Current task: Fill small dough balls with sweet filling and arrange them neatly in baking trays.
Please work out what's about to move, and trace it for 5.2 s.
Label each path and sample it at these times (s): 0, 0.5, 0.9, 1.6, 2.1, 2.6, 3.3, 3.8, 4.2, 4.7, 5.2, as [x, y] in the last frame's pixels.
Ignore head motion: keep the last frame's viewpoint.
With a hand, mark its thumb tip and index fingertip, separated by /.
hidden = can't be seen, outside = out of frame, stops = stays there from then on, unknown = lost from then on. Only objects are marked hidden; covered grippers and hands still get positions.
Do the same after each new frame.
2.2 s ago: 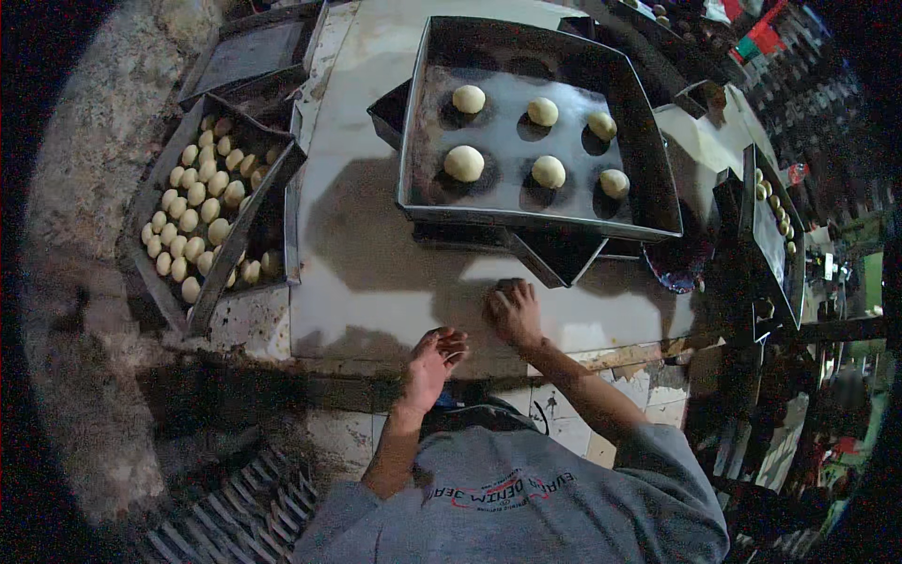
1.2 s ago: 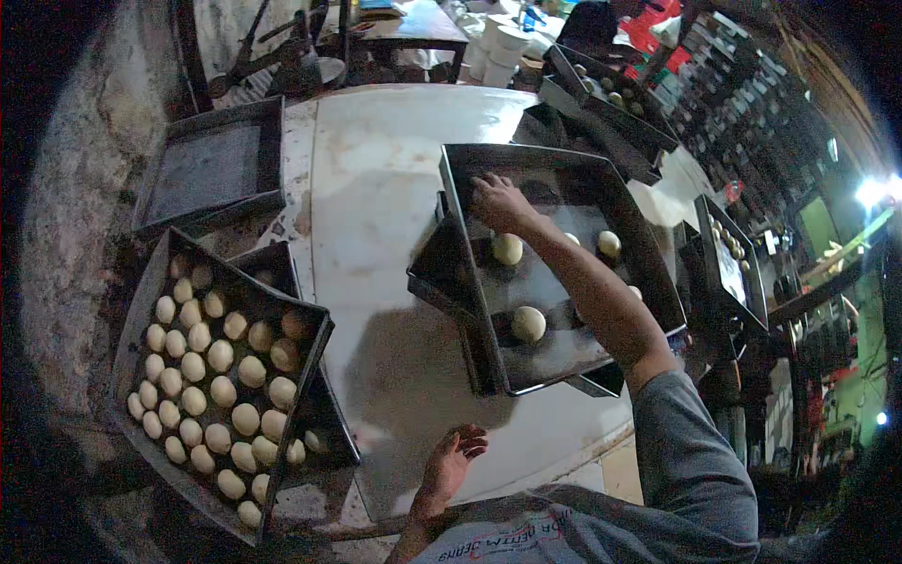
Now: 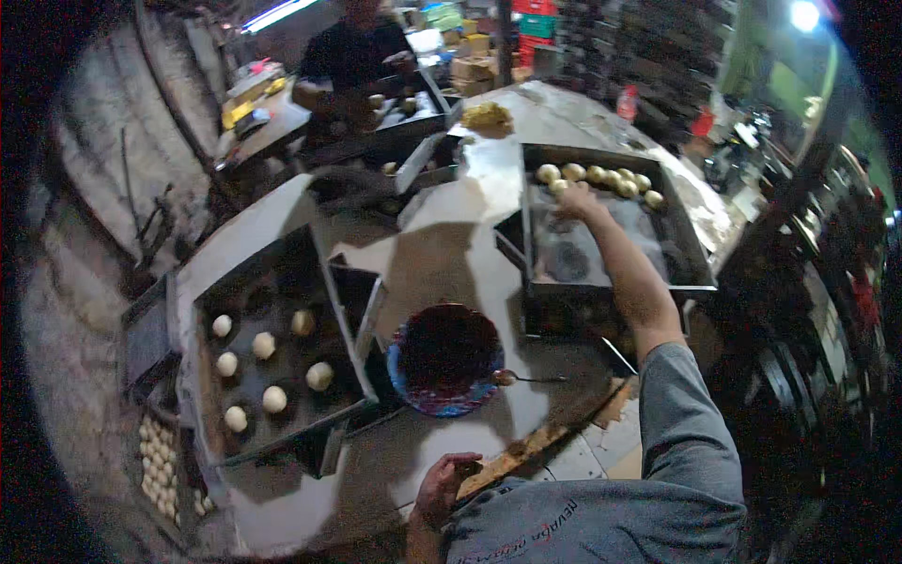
pale dough ball: [560, 188] [543, 239] [463, 465] [504, 476] [454, 448] [455, 448] [476, 433] [467, 473] [430, 514] outside outside
metal spoon: [524, 378] [524, 378] [524, 378] [524, 378] [501, 358] [477, 376] [498, 419] [509, 374] stops
left hand: [452, 465]/[472, 458] [462, 444]/[478, 436] [468, 468]/[473, 456] [480, 453]/[509, 458] [433, 446]/[452, 439] [441, 448]/[452, 440] [442, 430]/[472, 419] [463, 495]/[460, 468] [438, 518]/[429, 503] outside/[403, 563] outside
right hand: [557, 212]/[566, 193] [566, 249]/[552, 242] [518, 465]/[509, 456] [511, 418]/[510, 411] [534, 372]/[520, 355] [497, 380]/[498, 379] [532, 413]/[523, 409] [523, 394]/[524, 383] [457, 528]/[453, 511] outside/[418, 552] outside

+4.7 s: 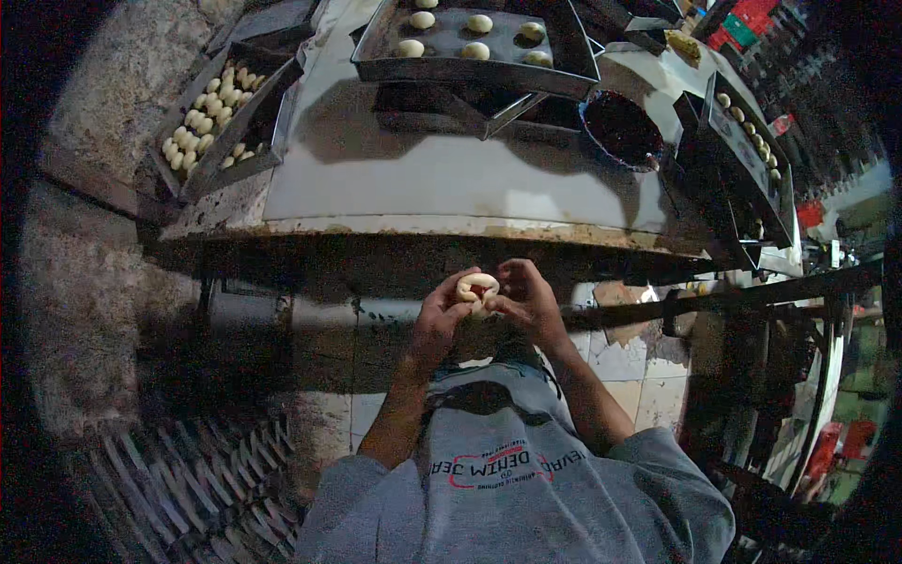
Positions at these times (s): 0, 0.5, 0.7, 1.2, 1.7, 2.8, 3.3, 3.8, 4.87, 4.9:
pale dough ball: [478, 290] [481, 313] [471, 314] [445, 313] [449, 331] [452, 329] [436, 314] [449, 322] stops
left hand: [473, 304]/[481, 278] [474, 319]/[482, 300] [462, 318]/[467, 298] [435, 320]/[439, 300] [434, 333]/[450, 319] [440, 330]/[453, 312] [437, 320]/[436, 300] [436, 324]/[441, 306] [439, 334]/[445, 309] [441, 332]/[445, 308]
right hand: [490, 300]/[505, 272] [513, 308]/[511, 304] [482, 342]/[489, 325] [447, 352]/[451, 334] [458, 321]/[468, 308] [458, 328]/[467, 314] [448, 338]/[452, 325] [461, 324]/[470, 314] [460, 336]/[463, 322] [460, 336]/[464, 322]

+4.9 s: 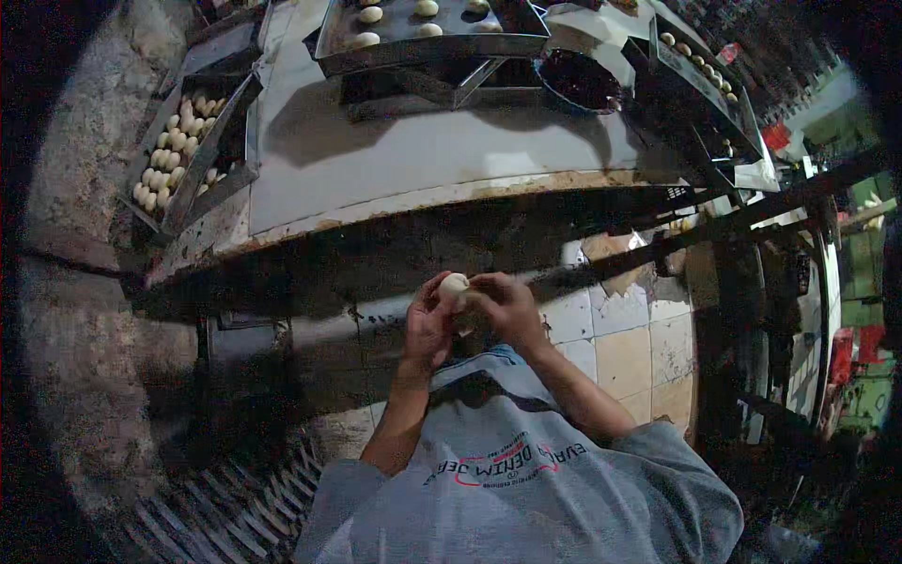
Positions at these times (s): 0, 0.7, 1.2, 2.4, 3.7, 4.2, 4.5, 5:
pale dough ball: [454, 290] [469, 278] [472, 239] outside outside stops
pale dough ball: [733, 99] [733, 99] [733, 99] [733, 99] [728, 107] [724, 90] [657, 146] [599, 211]
left hand: [454, 297]/[451, 274] [465, 280]/[469, 267] [456, 238]/[468, 233] [414, 165]/[431, 160] [614, 148]/[617, 155] [660, 110]/[656, 102] [660, 135]/[659, 125] [607, 189]/[612, 189]
right hand: [473, 296]/[474, 282] [487, 280]/[490, 269] [485, 243]/[488, 232] [437, 3]/outside [725, 104]/[729, 102] [726, 83]/[720, 72] [681, 125]/[668, 121] [619, 158]/[594, 162]

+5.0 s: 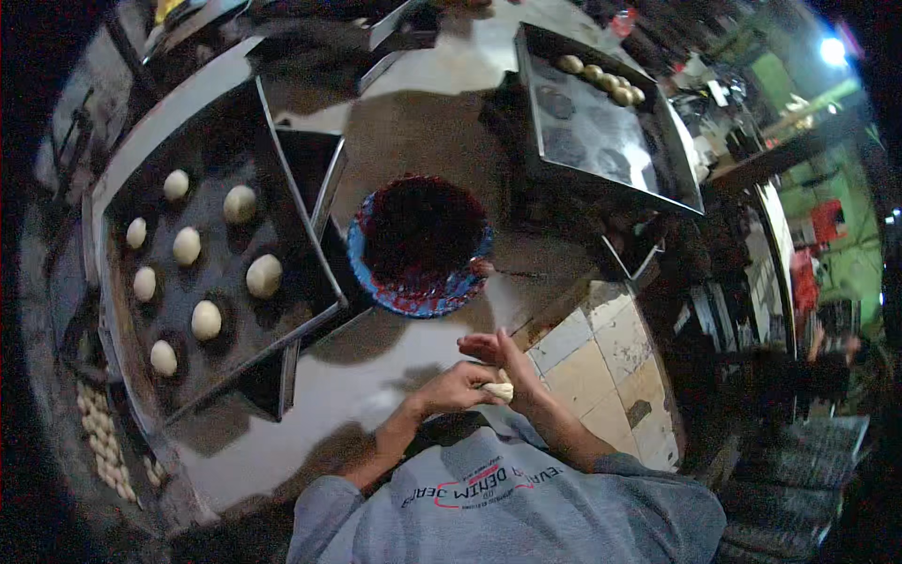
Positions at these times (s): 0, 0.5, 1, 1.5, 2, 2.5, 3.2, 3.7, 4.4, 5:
pale dough ball: [498, 391] [461, 386] [493, 343] [452, 355] [388, 362] [428, 327] [417, 350] [468, 397] [481, 440] [390, 456]
metal spoon: [505, 272] [505, 272] [505, 272] [495, 256] [444, 286] [454, 307] [497, 274] [505, 280] stops
left hand: [497, 401]/[504, 391] [458, 395]/[467, 377] [474, 348]/[481, 336] [432, 347]/[442, 343] [376, 371]/[382, 353] [398, 321]/[424, 307] [402, 362]/[407, 334] [460, 413]/[457, 383] [484, 454]/[474, 427] [386, 468]/[387, 456]
right hand: [507, 327]/[477, 331] [557, 259]/[568, 247] [551, 224]/[562, 210] [518, 272]/[511, 261] [471, 292]/[474, 292] [503, 306]/[486, 302] [503, 298]/[499, 281] [500, 399]/[484, 380] [498, 445]/[499, 432] [403, 456]/[395, 442]

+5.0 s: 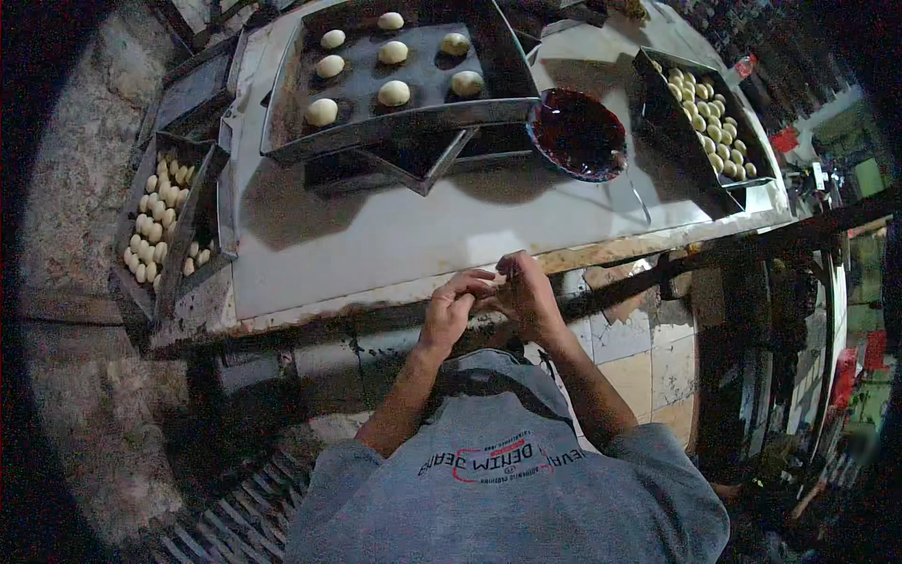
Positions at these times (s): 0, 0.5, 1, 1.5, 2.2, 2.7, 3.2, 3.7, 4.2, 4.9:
pale dough ball: [486, 289] [446, 274] [495, 253] [485, 224] [507, 233] [459, 20] [444, 18] stops
metal spoon: [631, 186] [631, 186] [631, 186] [631, 186] [631, 186] [631, 186] [631, 186] [626, 171] [569, 136] [555, 72]
left hand: [480, 293]/[488, 279] [445, 271]/[450, 262] [476, 256]/[476, 234] [407, 272]/[434, 253] [436, 236]/[464, 249] [394, 230]/[426, 240] [498, 242]/[515, 240] [562, 220]/[573, 225] [529, 235]/[539, 235] [476, 226]/[491, 234]
right hand: [497, 296]/[498, 276] [462, 294]/[462, 275] [510, 248]/[519, 232] [493, 227]/[482, 206] [500, 219]/[496, 220] [467, 29]/[470, 20] [656, 36]/[650, 31] [635, 194]/[636, 186] [566, 149]/[565, 148] [580, 86]/[578, 86]

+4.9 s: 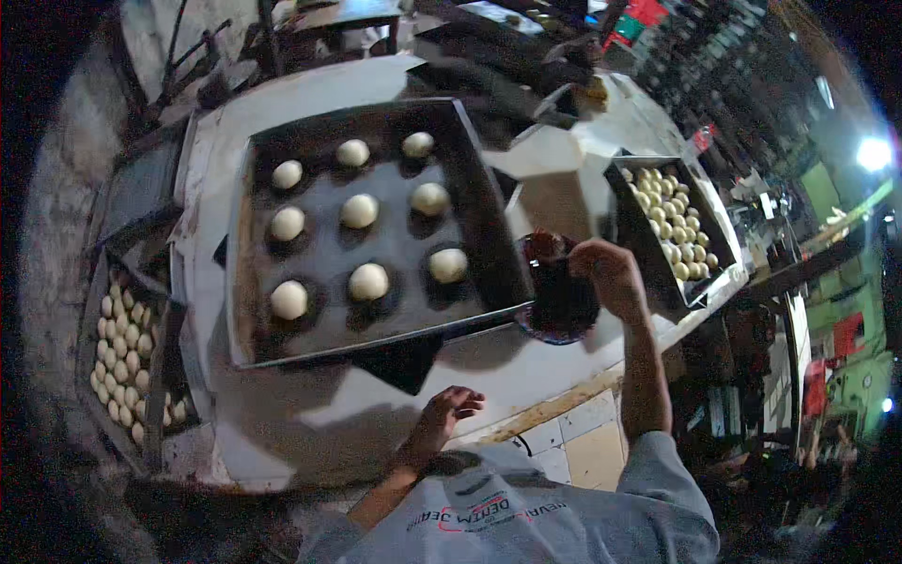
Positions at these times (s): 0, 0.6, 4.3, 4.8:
metal spoon: [552, 259] [448, 218] hidden hidden
left hand: [460, 391]/[473, 394] [421, 411]/[437, 413] outside outside
right hand: [573, 260]/[569, 257] [484, 206]/[476, 203] outside outside

